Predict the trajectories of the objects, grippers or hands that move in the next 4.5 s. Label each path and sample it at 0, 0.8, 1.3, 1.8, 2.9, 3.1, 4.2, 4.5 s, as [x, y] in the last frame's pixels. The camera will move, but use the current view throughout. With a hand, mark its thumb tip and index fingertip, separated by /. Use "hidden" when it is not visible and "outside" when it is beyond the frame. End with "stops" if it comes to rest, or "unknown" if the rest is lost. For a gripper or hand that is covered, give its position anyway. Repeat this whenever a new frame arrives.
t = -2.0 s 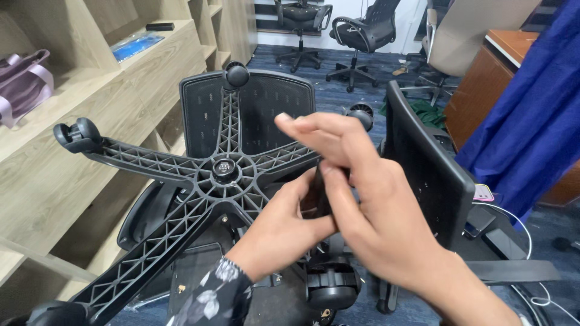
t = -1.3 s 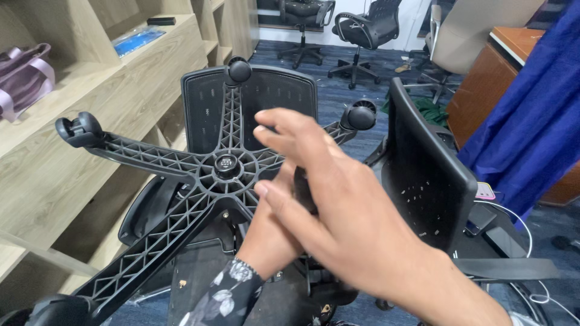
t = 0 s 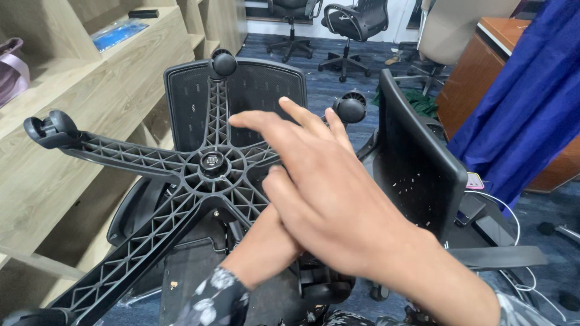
black-handled screwdriver: hidden hidden hidden [297, 168] [311, 166] [315, 171] [282, 181] [292, 176]
left hand: [323, 219]/[326, 193] [325, 226]/[316, 199] [319, 226]/[326, 191] [308, 217]/[295, 201] [322, 210]/[304, 187] [313, 212]/[314, 174] [302, 211]/[292, 181] [306, 211]/[302, 177]
right hand: [274, 175]/[243, 117] [304, 157]/[272, 118] [267, 139]/[265, 89] [265, 167]/[278, 98] [298, 175]/[314, 124] [310, 180]/[313, 129] [270, 198]/[301, 161] [294, 172]/[293, 128]

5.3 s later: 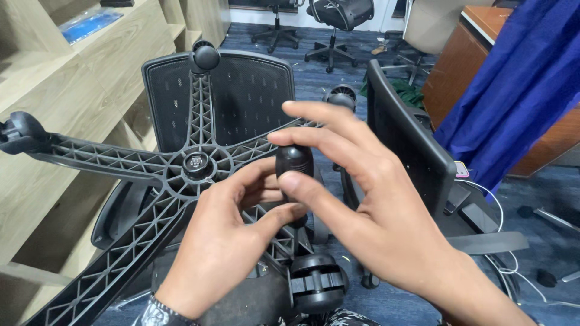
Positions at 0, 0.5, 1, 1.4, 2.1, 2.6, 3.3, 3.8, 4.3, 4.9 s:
black-handled screwdriver: [295, 178] [295, 181] [319, 184] [328, 177] [303, 174] [303, 172] [303, 185] [316, 187] [302, 186] [281, 189]
left hand: [299, 206]/[294, 165] [310, 217]/[304, 166] [320, 211]/[305, 194] [320, 226]/[324, 178] [312, 223]/[293, 187] [296, 219]/[294, 202] [296, 225]/[288, 204] [307, 235]/[309, 191] [303, 230]/[296, 200] [293, 223]/[306, 188]
right hand: [292, 184]/[280, 141] [311, 178]/[286, 146] [301, 184]/[296, 153] [332, 182]/[318, 147] [318, 178]/[322, 139] [296, 188]/[307, 141] [295, 201]/[286, 167] [310, 191]/[307, 152] [293, 196]/[284, 165] [263, 204]/[263, 165]

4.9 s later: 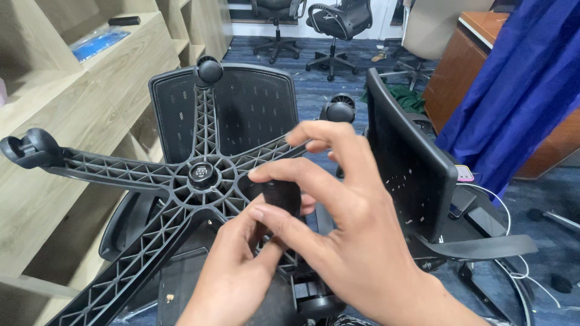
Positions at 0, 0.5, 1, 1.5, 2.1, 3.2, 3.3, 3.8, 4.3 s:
black-handled screwdriver: [281, 198] [272, 191] [304, 184] [302, 193] [300, 196] [285, 190] [281, 189] [281, 201] [327, 216]
left hand: [294, 231]/[306, 197] [314, 216]/[289, 206] [308, 225]/[310, 187] [320, 232]/[319, 185] [303, 229]/[292, 206] [294, 237]/[298, 212] [287, 229]/[289, 206] [304, 242]/[298, 198] [321, 254]/[306, 217]
right hand: [262, 214]/[262, 176] [264, 233]/[295, 175] [317, 206]/[308, 154] [306, 209]/[304, 173] [292, 202]/[288, 169] [304, 208]/[308, 182] [278, 222]/[301, 189] [267, 228]/[280, 176] [291, 246]/[297, 216]

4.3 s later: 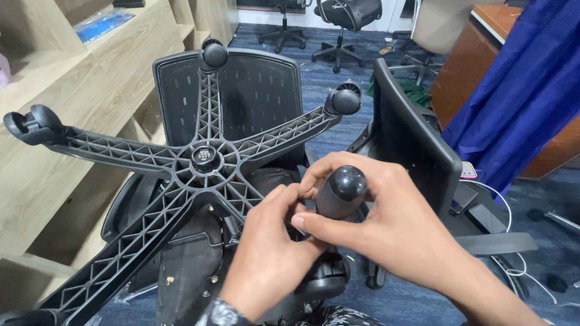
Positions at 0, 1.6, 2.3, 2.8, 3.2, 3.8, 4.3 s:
black-handled screwdriver: [337, 197] hidden [450, 55] [316, 137] [304, 142] [277, 148] [255, 147]
left hand: [329, 236]/[315, 199] [297, 241]/[277, 204] [296, 238]/[277, 204] [238, 214]/[239, 194] [255, 215]/[267, 191] [270, 198]/[268, 189] [265, 204]/[260, 197]
right hand: [302, 222]/[308, 195] outside [451, 40]/[446, 42] [302, 145]/[315, 127] [287, 160]/[299, 135] [270, 167]/[276, 104] [239, 151]/[238, 112]

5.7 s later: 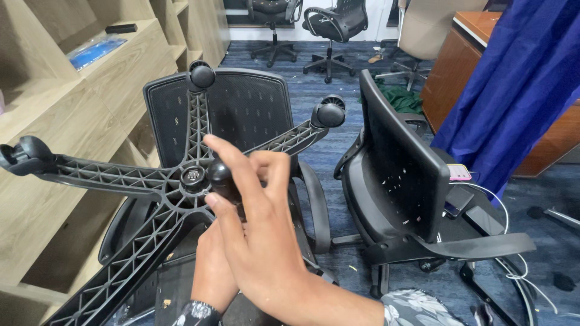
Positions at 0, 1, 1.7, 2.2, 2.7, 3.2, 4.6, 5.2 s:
black-handled screwdriver: [224, 182] [221, 172] [238, 178] [231, 175] [226, 173] [240, 176] [244, 190] [208, 177]
left hand: [258, 233]/[251, 229] [253, 232]/[250, 213] [257, 236]/[253, 212] [255, 222]/[249, 217] [254, 225]/[243, 210] [251, 226]/[243, 209] [253, 227]/[246, 215] [246, 224]/[240, 217]
right hand: [218, 201]/[213, 137] [220, 185]/[213, 138] [212, 182]/[230, 140] [210, 190]/[219, 127] [221, 194]/[214, 124] [220, 192]/[224, 133] [219, 195]/[243, 140] [221, 213]/[227, 143]

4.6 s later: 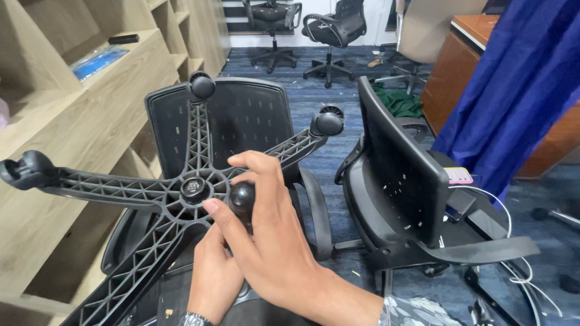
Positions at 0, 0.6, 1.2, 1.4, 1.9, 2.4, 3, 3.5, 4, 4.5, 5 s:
black-handled screwdriver: [242, 201] [207, 189] [220, 191] [229, 184] [235, 189] [235, 178] [246, 182] [257, 188] [251, 168] [281, 168] [294, 174]
left hand: [252, 237]/[246, 224] [246, 233]/[239, 227] [258, 240]/[261, 223] [254, 236]/[254, 219] [262, 245]/[258, 235] [251, 228]/[247, 230] [261, 245]/[262, 233] [260, 232]/[253, 220] [278, 262]/[261, 209] [283, 276]/[267, 216] [293, 278]/[283, 212]
right hand: [216, 208]/[239, 153] [217, 226]/[223, 157] [217, 227]/[219, 159] [218, 226]/[225, 155] [228, 212]/[233, 141] [232, 212]/[247, 136] [242, 204]/[258, 135] [242, 207]/[267, 131] [245, 200]/[254, 192] [263, 194]/[271, 197] [278, 200]/[284, 211]

